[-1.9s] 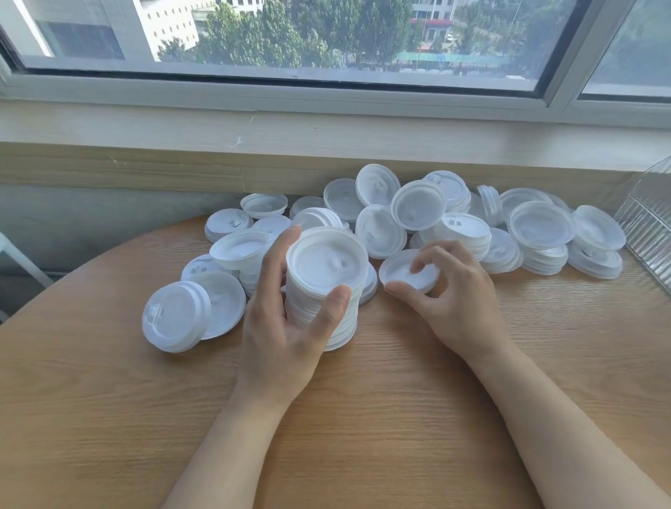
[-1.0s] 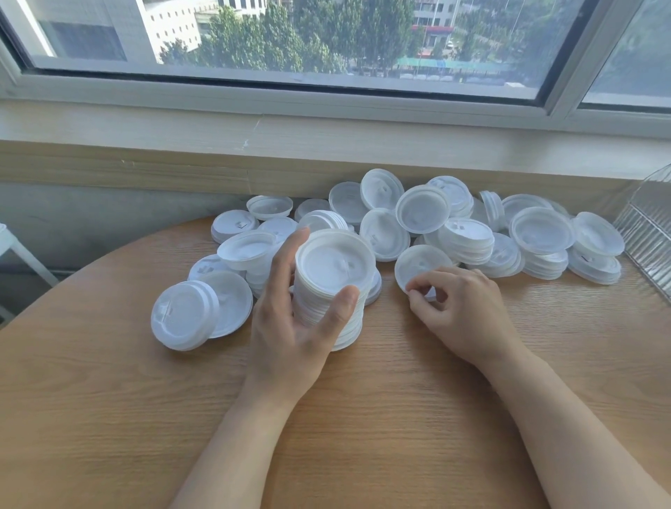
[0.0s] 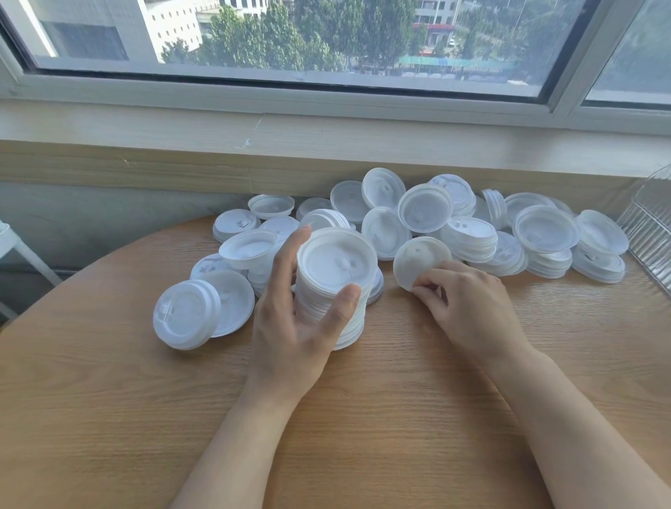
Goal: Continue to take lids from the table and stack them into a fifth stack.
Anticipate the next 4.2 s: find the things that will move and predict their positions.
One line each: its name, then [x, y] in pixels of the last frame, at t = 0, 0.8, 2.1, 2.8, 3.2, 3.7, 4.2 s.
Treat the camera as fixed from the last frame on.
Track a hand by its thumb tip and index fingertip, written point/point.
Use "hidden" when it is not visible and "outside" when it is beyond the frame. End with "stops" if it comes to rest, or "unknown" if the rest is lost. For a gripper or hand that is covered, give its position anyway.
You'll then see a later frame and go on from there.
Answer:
white plastic lid: [421, 262] [416, 263] [409, 242] [342, 255] [344, 258] [335, 265] [336, 265]
left hand: [354, 284]/[312, 229] [352, 284]/[311, 229] [354, 284]/[312, 230] [358, 286]/[311, 224] [335, 273]/[317, 234] [351, 286]/[312, 232] [356, 287]/[311, 233]
right hand: [419, 290]/[421, 296] [414, 286]/[415, 285] [432, 252]/[428, 256] [377, 271]/[374, 264] [379, 270]/[371, 232] [367, 277]/[364, 238] [383, 309]/[394, 299]

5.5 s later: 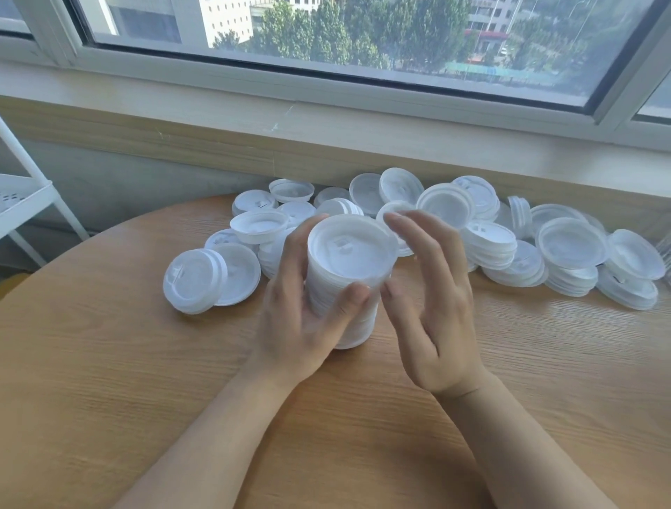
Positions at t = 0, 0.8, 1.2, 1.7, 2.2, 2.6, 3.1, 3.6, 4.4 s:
tall stack of white lids: [347, 279] [350, 280] [315, 273] [323, 273] stops
white plastic lid: [352, 247] [355, 252] [316, 246] [326, 245] stops
small bunch of white lids: hidden hidden [368, 272] [376, 281] [385, 258] [383, 270] [374, 282] [375, 267] [402, 231]
left hand: [365, 272]/[330, 219] [348, 273]/[332, 223] [312, 257]/[290, 212] [324, 258]/[301, 210] stops
right hand: [389, 275]/[389, 224] [404, 268]/[386, 229] [365, 292]/[368, 251] [356, 302]/[378, 244] [373, 281]/[404, 225] [362, 293]/[399, 253] [360, 293]/[367, 289] [369, 289]/[365, 296] [395, 271]/[400, 277]

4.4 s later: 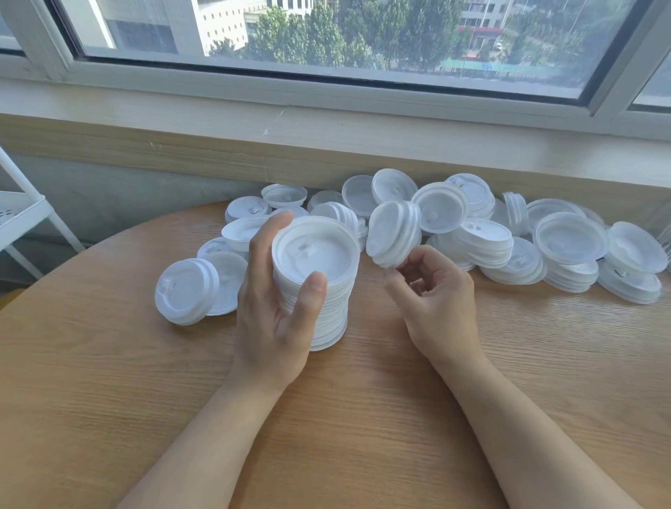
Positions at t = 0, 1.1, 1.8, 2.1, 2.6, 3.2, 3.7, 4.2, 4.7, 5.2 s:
tall stack of white lids: [315, 280] [317, 281] [319, 281] [319, 284] [330, 281] [335, 284] [338, 284] [329, 282] [312, 277] [323, 278]
white plastic lid: [315, 252] [317, 252] [319, 253] [319, 254] [332, 250] hidden hidden hidden hidden hidden
small bunch of white lids: [393, 233] [366, 267] [367, 265] [372, 265] [389, 212] [339, 247] [340, 254] [329, 256] [310, 250] [323, 249]
white plastic lid: hidden hidden hidden hidden [373, 277] hidden hidden hidden [365, 269] [378, 209]
left hand: [316, 265]/[290, 216] [318, 265]/[293, 217] [320, 266]/[295, 217] [318, 267]/[296, 218] [338, 272]/[304, 218] [346, 275]/[307, 216] [311, 262]/[313, 230] [323, 265]/[305, 220] [314, 256]/[289, 216] [324, 261]/[295, 210]
right hand: [388, 274]/[393, 280] [374, 278]/[375, 255] [371, 280]/[365, 260] [382, 286]/[386, 267] [404, 244]/[403, 238] [391, 272]/[370, 252] [393, 251]/[373, 226] [371, 262]/[362, 233] [379, 295]/[368, 283] [415, 240]/[397, 229]

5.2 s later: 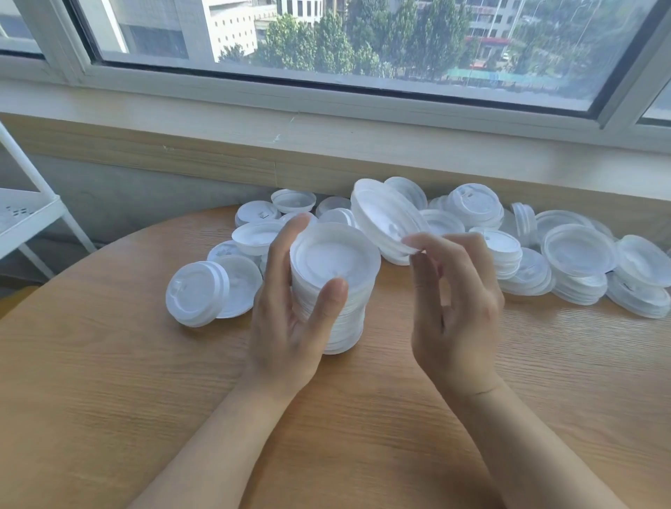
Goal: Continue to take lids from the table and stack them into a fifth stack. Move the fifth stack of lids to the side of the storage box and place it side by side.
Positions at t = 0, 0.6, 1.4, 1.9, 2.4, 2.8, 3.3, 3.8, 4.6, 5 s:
tall stack of white lids: [334, 284] [338, 293] [341, 292] [341, 297] [338, 285] [338, 280] [340, 286] [342, 292] [589, 470] outside
white plastic lid: [389, 217] [343, 256] [348, 256] [347, 266] [342, 257] [340, 251] hidden hidden hidden hidden
white plastic lid: [440, 225] [440, 225] [440, 225] [440, 225] [440, 225] [426, 227] [353, 239] [344, 262] outside outside
left hand: [337, 268]/[307, 216] [348, 276]/[309, 216] [338, 279]/[306, 215] [344, 285]/[326, 237] [347, 274]/[312, 223] [345, 271]/[310, 219] [346, 270]/[318, 220] [347, 267]/[318, 210] [588, 439]/[535, 327] outside
right hand: [426, 249]/[409, 237] [386, 273]/[371, 269] [394, 272]/[367, 265] [391, 275]/[370, 278] [432, 268]/[439, 234] [432, 259]/[437, 246] [402, 266]/[389, 261] [392, 277]/[377, 276] [641, 457]/[614, 360] outside

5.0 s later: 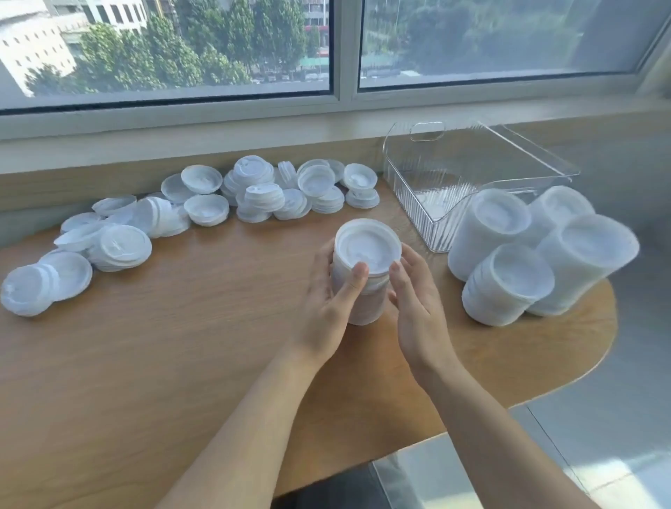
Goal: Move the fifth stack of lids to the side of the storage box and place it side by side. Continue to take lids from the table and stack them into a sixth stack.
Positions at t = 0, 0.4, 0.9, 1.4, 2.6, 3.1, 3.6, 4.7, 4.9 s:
tall stack of white lids: [365, 271] [423, 260] [452, 245] [457, 245] hidden hidden hidden hidden hidden
white plastic lid: [367, 247] [431, 238] [458, 222] [463, 218] hidden hidden hidden hidden hidden
small bunch of white lids: [28, 289] [28, 289] [28, 289] [28, 289] [28, 289] [59, 277] [145, 271] [162, 243] [152, 241]
white plastic lid: [67, 274] [67, 274] [67, 274] [67, 274] [67, 274] [79, 269] [163, 271] [201, 267] [201, 267]
small bunch of white lids: [124, 246] [124, 246] [124, 246] [124, 246] [124, 246] [124, 248] [187, 249] [183, 221] [171, 225]
left hand: [368, 262]/[352, 237] [421, 253]/[406, 232] [452, 237]/[432, 217] [446, 241]/[409, 213] [69, 288]/[13, 257] [101, 281]/[56, 245] [182, 280]/[145, 237] [214, 243]/[186, 213] [207, 244]/[172, 215]
right hand: [394, 262]/[390, 241] [474, 318]/[481, 298] [496, 318]/[497, 306] [471, 321]/[478, 300] [147, 281]/[151, 253] [108, 270]/[101, 228] [179, 265]/[182, 233] [208, 239]/[208, 212] [207, 239]/[205, 216]

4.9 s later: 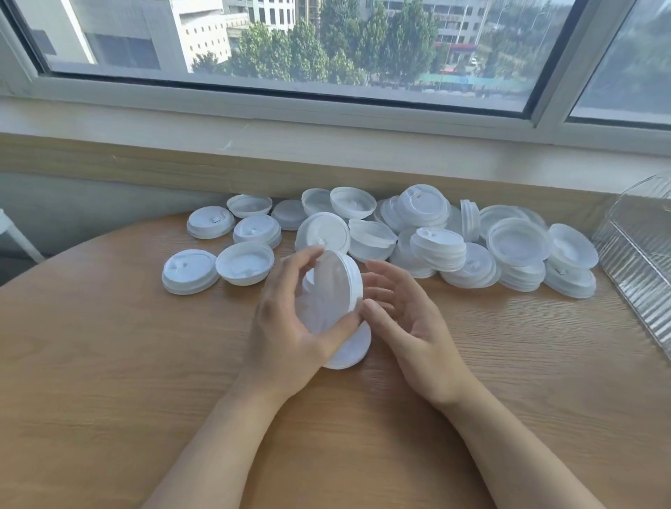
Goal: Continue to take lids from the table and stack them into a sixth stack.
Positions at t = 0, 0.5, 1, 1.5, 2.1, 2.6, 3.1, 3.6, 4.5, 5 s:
small bunch of white lids: [309, 313] [295, 304] [318, 313] [319, 312] [318, 326] [318, 326] [318, 326] [318, 326] [279, 316] [283, 311]
white plastic lid: [347, 344] [344, 335] [404, 281] [387, 286] [363, 310] [358, 322] [344, 315] [352, 329] [339, 314] [339, 314]
small bunch of white lids: [338, 288] [318, 274] [343, 291] [363, 330] [363, 330] [362, 342] [347, 333] [353, 349] [339, 338] [339, 338]
left hand: [363, 312]/[324, 254] [341, 309]/[302, 240] [359, 339]/[329, 255] [346, 332]/[326, 258] [337, 340]/[328, 279] [372, 376]/[347, 281] [364, 359]/[339, 282] [369, 370]/[344, 299] [291, 316]/[291, 275] [288, 285]/[267, 292]
right hand: [365, 304]/[365, 266] [368, 330]/[357, 306] [432, 292]/[431, 270] [416, 289]/[412, 269] [395, 304]/[386, 285] [389, 322]/[377, 296] [387, 295]/[378, 283] [382, 297]/[369, 284] [376, 302]/[366, 287] [374, 303]/[364, 289]

